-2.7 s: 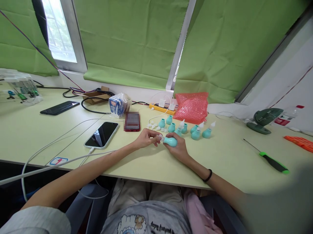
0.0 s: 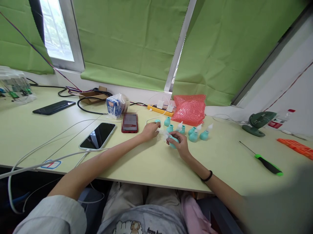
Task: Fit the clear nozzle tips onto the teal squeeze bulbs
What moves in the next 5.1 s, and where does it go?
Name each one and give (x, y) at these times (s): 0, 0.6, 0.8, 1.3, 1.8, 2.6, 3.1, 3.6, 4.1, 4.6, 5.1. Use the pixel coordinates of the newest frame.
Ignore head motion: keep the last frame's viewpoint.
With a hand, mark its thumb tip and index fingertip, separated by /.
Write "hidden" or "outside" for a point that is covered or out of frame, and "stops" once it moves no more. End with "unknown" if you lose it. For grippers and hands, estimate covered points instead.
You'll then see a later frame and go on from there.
teal squeeze bulb: (173, 142) (171, 144) (171, 144) (170, 145) (173, 141) (184, 140) (187, 140) stops
small translucent white tip: hidden (157, 135) (157, 137) (157, 140) (161, 132) hidden hidden (191, 133) stops
clear plastic nozzle: hidden hidden hidden hidden hidden (173, 146) (173, 146) (155, 145) stops
left hand: (161, 130)/(161, 127) (157, 137)/(157, 133) (157, 137)/(158, 136) (157, 140)/(158, 139) (160, 133)/(161, 129) (152, 133)/(154, 129) (152, 137)/(150, 137) (155, 139)/(156, 137) (148, 133)/(148, 133) (155, 139)/(155, 140) (156, 143)/(157, 144)
right hand: (168, 138)/(169, 137) (164, 143)/(163, 139) (163, 144)/(163, 140) (162, 146)/(161, 141) (167, 140)/(166, 134) (188, 129)/(191, 123) (190, 127)/(192, 122) (158, 149)/(154, 144) (158, 150)/(155, 146) (159, 149)/(156, 146) (158, 149)/(157, 148)

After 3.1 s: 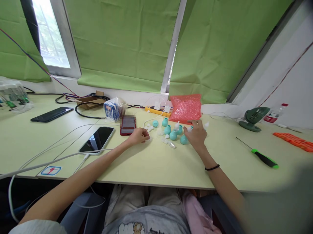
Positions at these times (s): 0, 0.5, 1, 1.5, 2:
clear plastic nozzle: (172, 146) (154, 146) stops
left hand: (150, 138)/(149, 138) (153, 140)/(154, 138) (146, 135)/(147, 135) (153, 140)/(153, 141) (155, 143)/(156, 145)
right hand: (187, 127)/(189, 122) (157, 150)/(153, 145) (156, 150)/(154, 147) (157, 150)/(155, 147) (157, 150)/(156, 149)

